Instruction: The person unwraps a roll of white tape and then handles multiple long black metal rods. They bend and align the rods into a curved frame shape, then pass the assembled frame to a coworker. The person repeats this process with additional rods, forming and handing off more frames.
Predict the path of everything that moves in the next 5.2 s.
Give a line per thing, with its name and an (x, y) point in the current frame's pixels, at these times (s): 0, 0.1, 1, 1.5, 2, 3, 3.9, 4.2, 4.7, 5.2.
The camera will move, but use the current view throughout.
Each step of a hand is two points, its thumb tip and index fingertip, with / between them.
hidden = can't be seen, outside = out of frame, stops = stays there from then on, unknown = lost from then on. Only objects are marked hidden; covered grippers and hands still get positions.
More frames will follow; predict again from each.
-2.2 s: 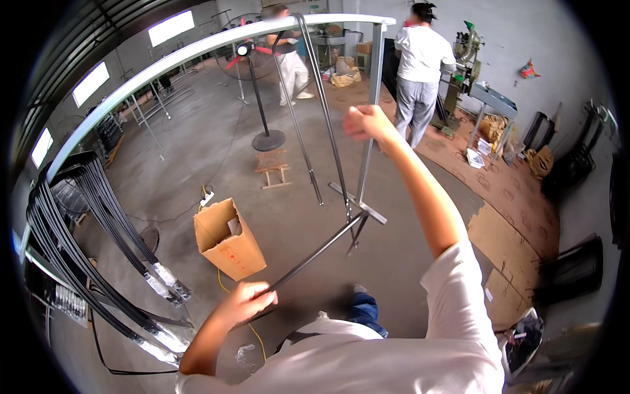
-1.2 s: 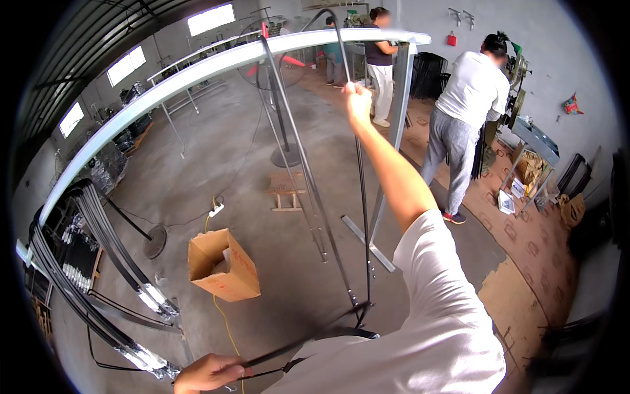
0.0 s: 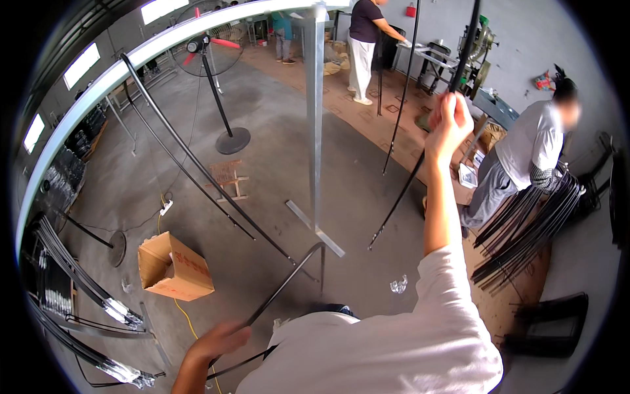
black U-shaped metal rod: (279, 289) (277, 305) (336, 342) (366, 316) (340, 328) (317, 335) (306, 353) (311, 350) (317, 355) (318, 350)
black U-shaped metal rod: (468, 44) (492, 58) (461, 260) (381, 284) (367, 283) (319, 349) (314, 373) (321, 370) (321, 366) (319, 363)
left hand: (249, 331)/(242, 339) (249, 340)/(242, 348) (353, 335)/(357, 339) (397, 264)/(403, 266) (372, 295)/(371, 307) (297, 358)/(298, 351) (286, 373)/(287, 374) (298, 361)/(298, 364) (284, 371)/(290, 382) (268, 379)/(274, 384)
right hand: (450, 94)/(439, 98) (457, 145)/(445, 148) (405, 357)/(397, 360) (363, 350)/(363, 349) (339, 336)/(335, 334) (321, 329)/(308, 330) (312, 349)/(298, 345) (317, 352)/(298, 344) (356, 310)/(349, 328) (375, 293)/(366, 308)

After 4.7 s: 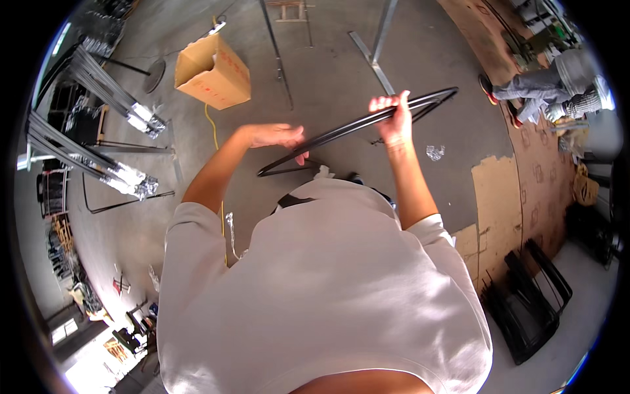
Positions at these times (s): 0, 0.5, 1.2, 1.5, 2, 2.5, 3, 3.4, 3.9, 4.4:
left hand: (304, 129)/(304, 156) (280, 140)/(284, 157) (263, 166)/(274, 164) (263, 166)/(273, 164) (253, 126)/(264, 143) (265, 138)/(267, 130) (257, 134)/(250, 117) (270, 130)/(271, 115) (253, 135)/(254, 124) (246, 137)/(248, 124)
right hand: (408, 92)/(394, 107) (430, 90)/(416, 100) (423, 92)/(407, 102) (422, 92)/(406, 103) (430, 95)/(418, 109) (461, 114)/(455, 105) (449, 124)/(446, 108) (458, 122)/(453, 116) (458, 130)/(432, 108) (445, 127)/(435, 114)

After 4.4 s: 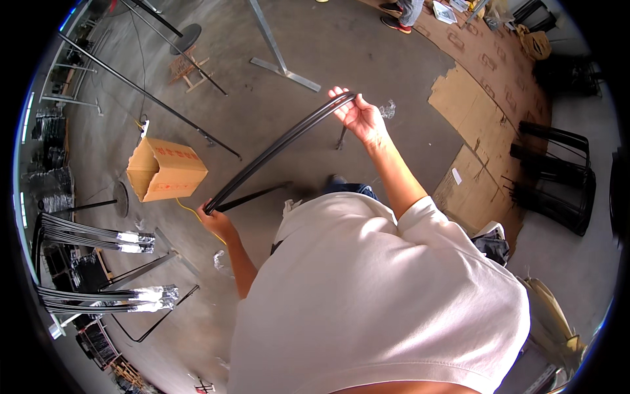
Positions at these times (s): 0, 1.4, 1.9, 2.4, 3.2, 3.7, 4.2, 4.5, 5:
black U-shaped metal rod: (276, 145) (272, 153) (292, 141) (286, 128) (286, 138) (290, 144) (284, 149) (285, 147) (291, 154)
black U-shaped metal rod: (279, 149) (275, 157) (297, 167) (303, 137) (291, 141) (293, 147) (287, 153) (289, 151) (295, 157)
left hand: (211, 214)/(206, 203) (211, 213)/(209, 208) (249, 180)/(246, 187) (240, 172)/(237, 178) (240, 179)/(241, 196) (224, 185)/(241, 205) (218, 205)/(232, 201) (231, 202)/(228, 193) (231, 210)/(232, 204)
right hand: (360, 92)/(343, 88) (347, 91)/(338, 94) (350, 105)/(341, 113) (382, 77)/(376, 84) (363, 72)/(353, 82) (371, 69)/(355, 82) (369, 70)/(370, 80) (371, 68)/(365, 77) (369, 71)/(369, 86)

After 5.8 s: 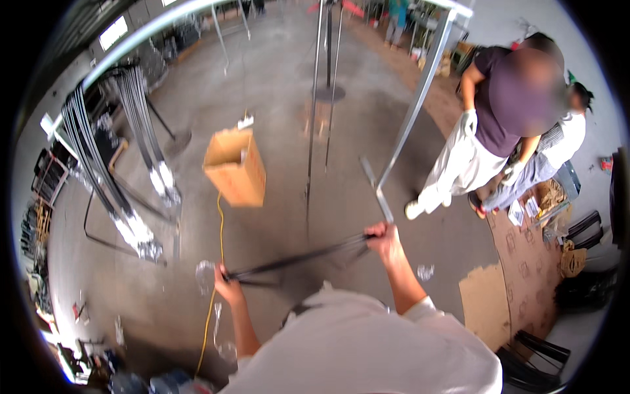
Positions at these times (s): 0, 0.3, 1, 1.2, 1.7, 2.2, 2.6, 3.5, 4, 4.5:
black U-shaped metal rod: (300, 257) (293, 252) (291, 252) (291, 251) (291, 249) (290, 246) (291, 245) (284, 265) (285, 258) (287, 247)
black U-shaped metal rod: (301, 261) (295, 256) (293, 256) (292, 256) (293, 254) (292, 252) (293, 248) (289, 269) (291, 261) (293, 252)
black U-shaped metal rod: (318, 49) (318, 49) (318, 49) (318, 49) (318, 49) (318, 49) (318, 49) outside outside (442, 10)
right hand: (385, 220)/(385, 229) (379, 217)/(360, 210) (376, 217)/(364, 222) (377, 216)/(363, 219) (378, 211)/(361, 211) (377, 209)/(360, 209) (369, 208)/(344, 222) (335, 11)/(328, 17) outside/(383, 1) outside

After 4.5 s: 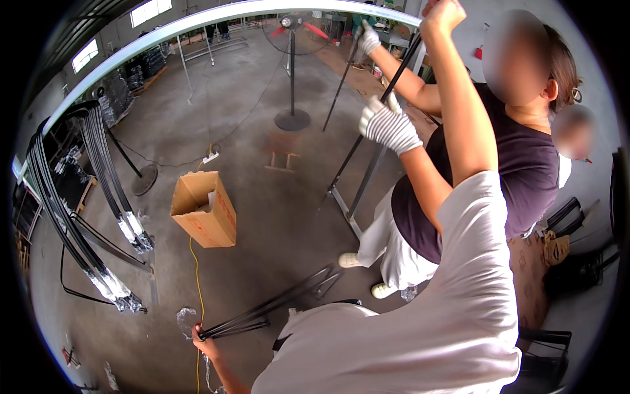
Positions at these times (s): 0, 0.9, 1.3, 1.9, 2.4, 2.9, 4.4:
black U-shaped metal rod: (266, 303) (262, 285) (256, 283) (264, 302) (277, 325) (275, 318) (269, 317)
black U-shaped metal rod: (273, 307) (266, 290) (261, 287) (272, 309) (280, 328) (278, 321) (273, 320)
black U-shaped metal rod: (418, 39) (486, 88) (498, 149) (490, 267) (309, 152) (227, 213) (236, 263)
left hand: (196, 326)/(199, 323) (192, 314)/(197, 313) (192, 314)/(195, 311) (197, 332)/(201, 329) (207, 343)/(210, 339) (201, 337)/(204, 332) (207, 340)/(207, 334)

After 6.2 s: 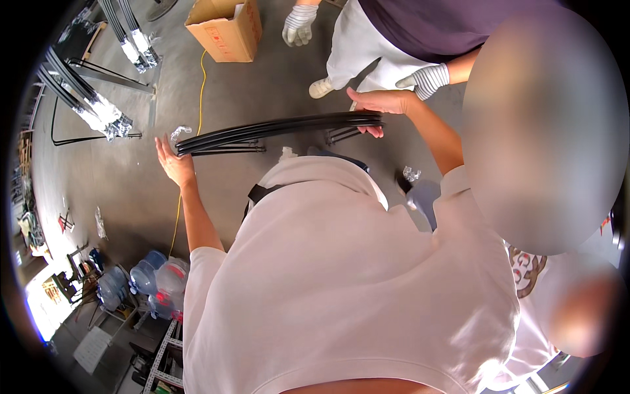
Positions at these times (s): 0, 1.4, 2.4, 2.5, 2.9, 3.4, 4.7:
black U-shaped metal rod: (279, 125) (276, 115) (284, 120) (284, 120) (284, 114) (278, 117) (279, 110)
black U-shaped metal rod: (280, 130) (276, 120) (285, 125) (285, 124) (284, 118) (279, 121) (280, 115)
black U-shaped metal rod: (278, 121) (276, 110) (283, 116) (284, 115) (284, 109) (276, 112) (278, 105)
left hand: (178, 139)/(166, 132) (191, 137)/(192, 128) (182, 139)/(183, 130) (182, 139)/(183, 132) (181, 138)/(182, 129) (197, 141)/(193, 130) (182, 126)/(184, 120)
right hand: (350, 89)/(368, 130) (360, 99)/(379, 120) (348, 88)/(369, 125) (354, 81)/(370, 124) (365, 67)/(357, 111) (377, 66)/(373, 109) (407, 80)/(389, 77)

